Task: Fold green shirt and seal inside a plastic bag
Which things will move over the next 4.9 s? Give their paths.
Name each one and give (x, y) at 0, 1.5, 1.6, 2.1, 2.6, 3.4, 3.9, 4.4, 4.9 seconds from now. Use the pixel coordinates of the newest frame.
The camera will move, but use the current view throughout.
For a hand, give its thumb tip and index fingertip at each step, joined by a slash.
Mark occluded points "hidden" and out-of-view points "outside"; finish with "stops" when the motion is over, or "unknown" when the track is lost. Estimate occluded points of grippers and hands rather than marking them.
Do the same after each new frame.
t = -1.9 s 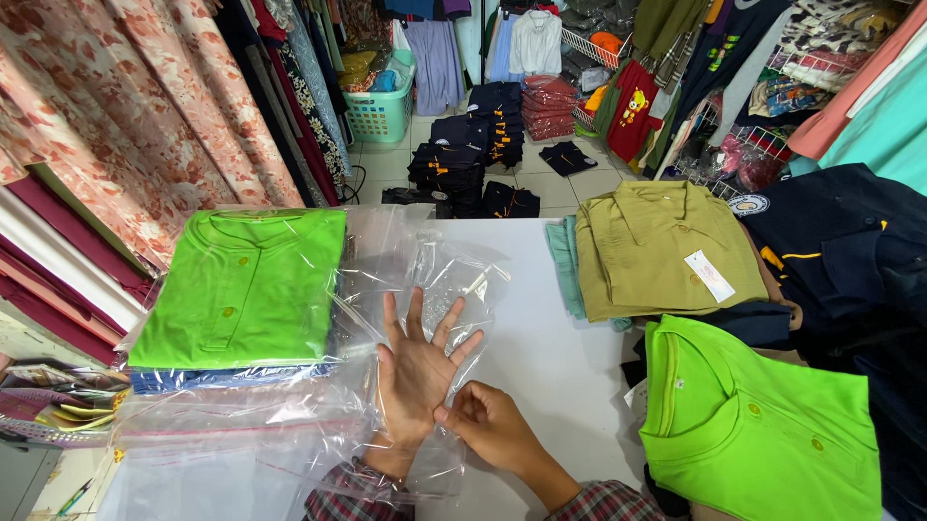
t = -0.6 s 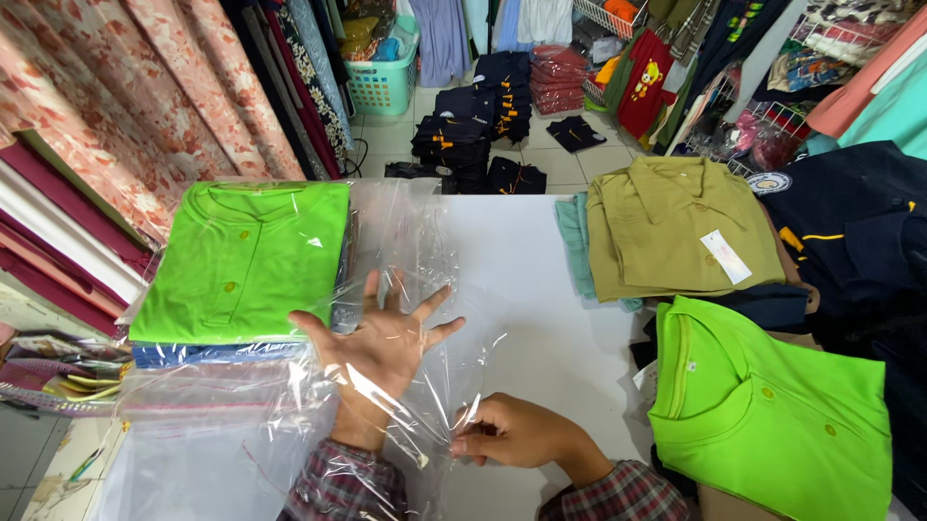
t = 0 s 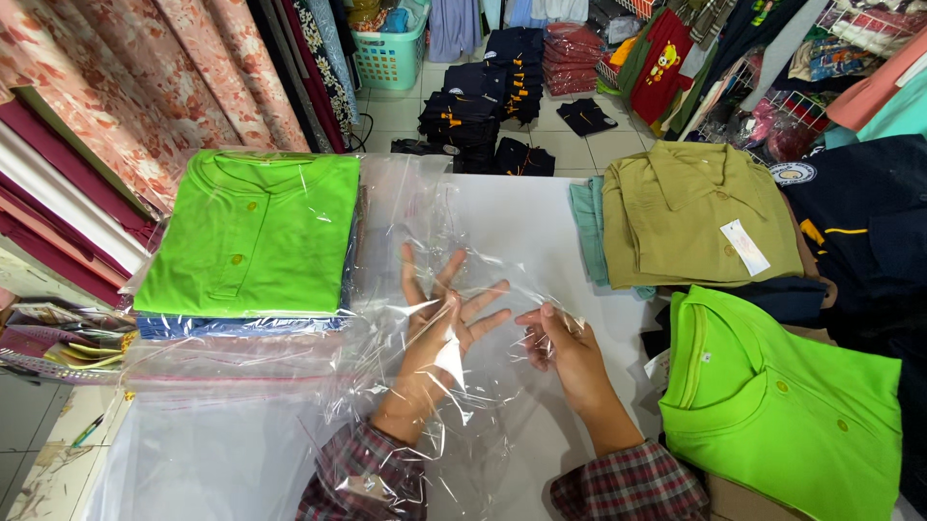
clear plastic bag: (449, 369) (514, 305) (522, 308) (544, 338) stops
folded lime green shirt: (782, 402) (782, 402) (782, 402) (782, 402) (758, 390) (759, 420) (682, 455) (629, 490) (582, 453)
left hand: (455, 298)/(420, 251) (524, 361)/(528, 315) (510, 381)/(510, 333) (492, 385)/(503, 352) outside (745, 425)/(700, 392) (662, 439)/(635, 400) (583, 466)/(582, 421) (538, 406)/(521, 348)
right hand: (548, 305)/(520, 320) (630, 281)/(607, 282) (629, 282)/(608, 281) (636, 429)/(642, 387) (851, 445)/(869, 450) (881, 512)/(853, 446) (839, 456)/(755, 430) (707, 480)/(671, 446) (651, 424)/(616, 412)

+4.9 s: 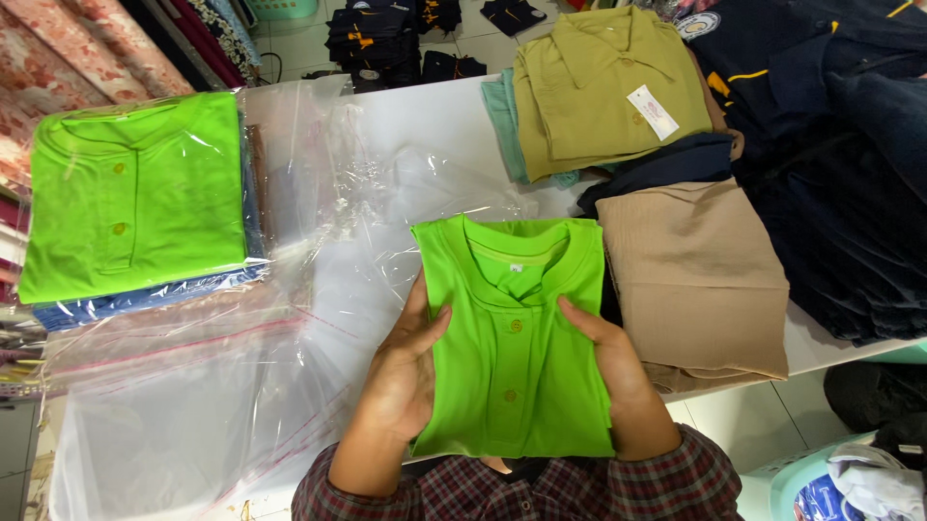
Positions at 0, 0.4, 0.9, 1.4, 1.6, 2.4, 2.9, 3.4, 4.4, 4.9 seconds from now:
clear plastic bag: (413, 217) (413, 217) (413, 217) (467, 251) (474, 246) (441, 244) (472, 247) (484, 273) (476, 285) (502, 284)
folded lime green shirt: (511, 344) (541, 333) (601, 353) (498, 404) (492, 380) (513, 345) (494, 320) (486, 342) (465, 291) (472, 267)
left hand: (447, 309)/(434, 260) (403, 323)/(518, 291) (358, 345)/(371, 284) (429, 246)/(432, 245) (434, 259)/(444, 257) (417, 277)/(426, 258) (496, 335)/(506, 311) (442, 311)/(450, 284) (440, 353)/(455, 330) (454, 374)/(438, 345)
right hand: (563, 303)/(540, 301) (504, 353)/(515, 289) (588, 325)/(587, 297) (541, 420)/(526, 416) (514, 388)/(498, 382) (516, 345)/(503, 320) (507, 323)/(495, 298) (490, 324)/(503, 289) (470, 324)/(497, 267) (492, 281)/(500, 230)

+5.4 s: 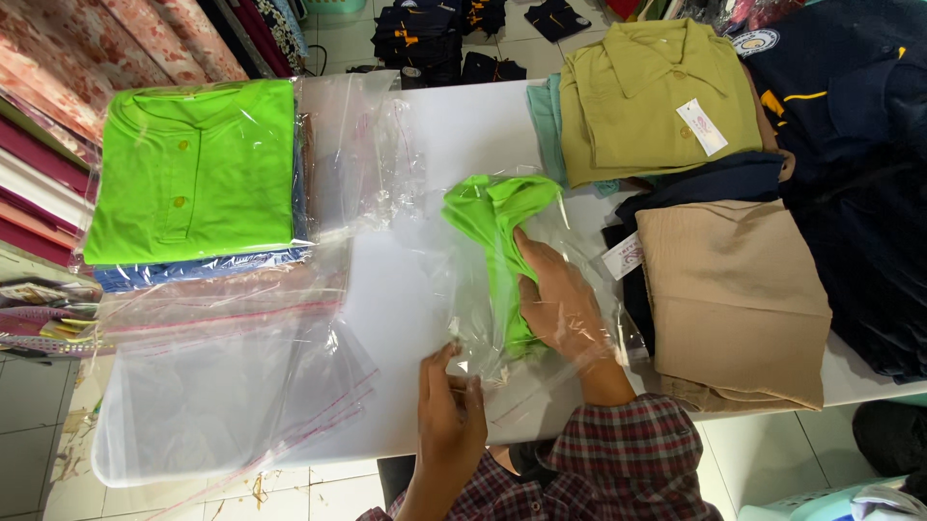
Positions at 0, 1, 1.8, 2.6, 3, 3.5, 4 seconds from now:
clear plastic bag: (529, 289) (501, 292) (500, 284) (496, 290) (498, 294) (492, 285) (526, 251)
folded lime green shirt: (501, 253) (460, 258) (492, 274) (491, 272) (496, 276) (490, 271) (526, 261)
left hand: (474, 382)/(461, 347) (477, 393)/(506, 353) (461, 382)/(461, 378) (425, 259)/(392, 255) (419, 258)/(390, 236) (401, 344)/(442, 322) (415, 280)/(437, 265)
right hand: (526, 279)/(518, 228) (518, 312)/(510, 265) (473, 303)/(471, 262) (452, 275)/(462, 234) (532, 399)/(513, 351) (602, 317)/(575, 305) (628, 238)/(601, 224)

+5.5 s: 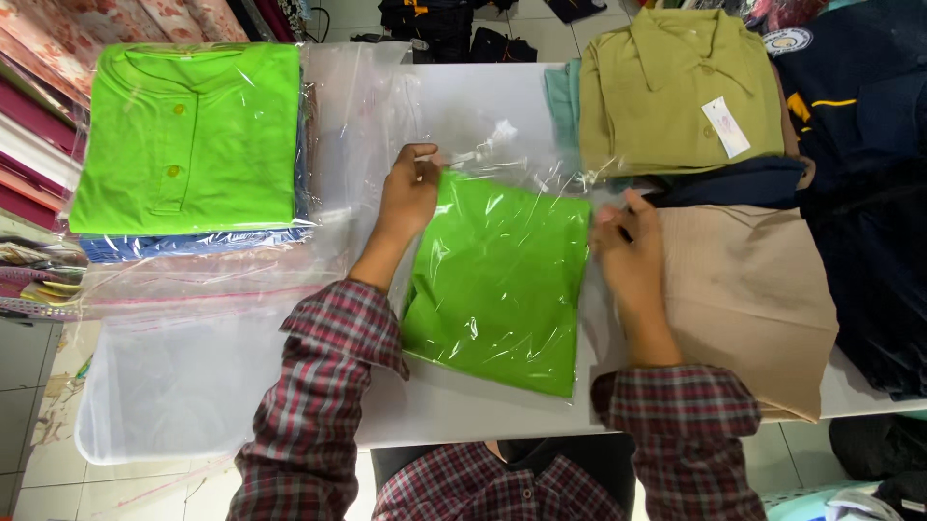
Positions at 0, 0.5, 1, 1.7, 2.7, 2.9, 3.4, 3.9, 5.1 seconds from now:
clear plastic bag: (500, 268) (504, 272) (493, 272) (492, 286) (485, 299) (481, 299) (480, 295) (472, 295) (490, 307)
folded lime green shirt: (497, 282) (502, 286) (490, 283) (485, 295) (478, 283) (475, 282) (475, 278) (468, 282) (486, 289)
left hand: (434, 162)/(436, 150) (456, 336)/(448, 306) (431, 346)/(399, 298) (401, 307)/(377, 284) (487, 256)/(456, 218) (493, 296)/(470, 249) (486, 377)/(496, 373) (496, 380)/(497, 373) (479, 419)/(476, 389)
right hand: (602, 214)/(625, 194) (521, 325)/(522, 284) (505, 366)/(495, 316) (491, 373)/(494, 324) (444, 431)/(461, 378) (510, 429)/(504, 409) (523, 419)/(519, 397) (556, 347)/(536, 330) (486, 391)/(475, 339)

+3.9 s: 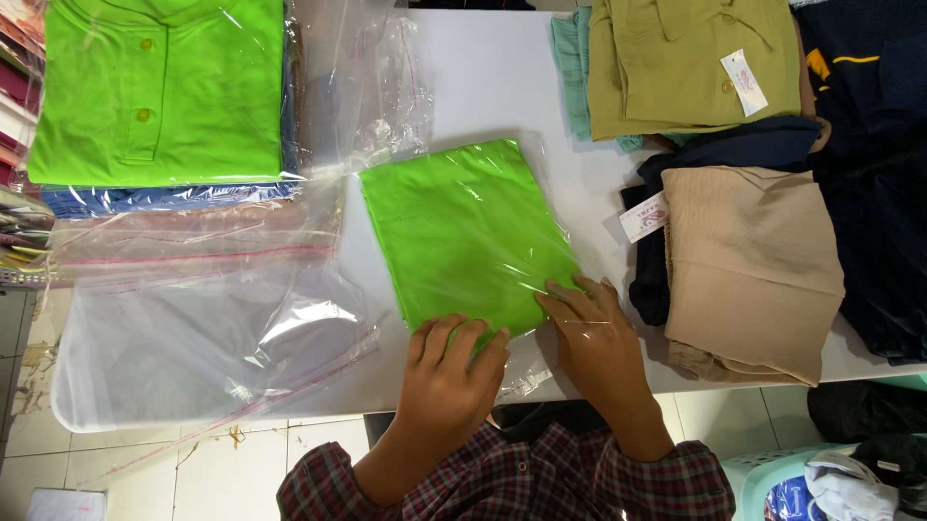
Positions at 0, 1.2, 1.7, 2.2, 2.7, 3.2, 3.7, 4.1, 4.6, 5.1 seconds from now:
clear plastic bag: (475, 258) (494, 270) (488, 268) (479, 275) (483, 277) (486, 271) (468, 272) (468, 253) (514, 303) (498, 304)
folded lime green shirt: (471, 243) (489, 252) (485, 248) (482, 252) (482, 256) (486, 253) (461, 268) (452, 259) (512, 320) (499, 316)
thin adhesive backing strip: hidden hidden hidden hidden hidden hidden hidden hidden (531, 168) (491, 159)
left hand: (502, 345)/(503, 338) (482, 385)/(480, 355) (458, 403)/(442, 368) (485, 299)/(475, 240) (483, 274)/(463, 216) (480, 328)/(478, 278) (497, 269)/(490, 237) (472, 267)/(434, 223) (482, 330)/(477, 274) (476, 279)/(463, 229)
right hand: (561, 312)/(541, 295) (488, 357)/(477, 304) (590, 340)/(580, 323) (523, 309)/(524, 258) (512, 285)/(503, 244) (549, 337)/(560, 290) (522, 433)/(521, 390) (515, 377)/(526, 331) (554, 319)/(554, 279) (561, 184)/(576, 186)

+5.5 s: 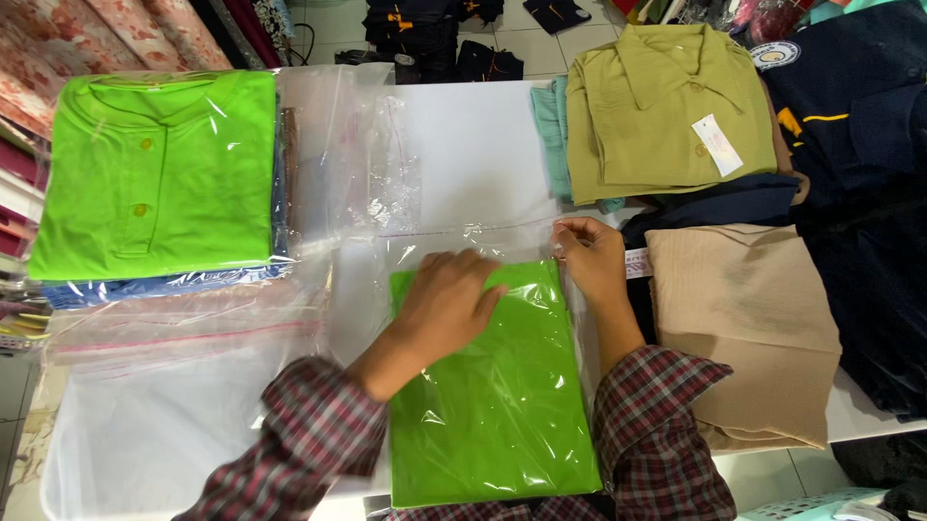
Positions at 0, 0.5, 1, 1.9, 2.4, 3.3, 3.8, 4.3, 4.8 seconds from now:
thin adhesive backing strip: (471, 229) (551, 216) (553, 226) (493, 212) (490, 222) (376, 212) (242, 193) (239, 388) hidden
left hand: (498, 296)/(494, 273) (552, 220)/(557, 219) (549, 222)/(538, 225) (475, 171)/(479, 169) (479, 215)/(472, 217) (367, 208)/(364, 215) (202, 140)/(215, 158) (227, 383)/(224, 407) (320, 335)/(335, 306)

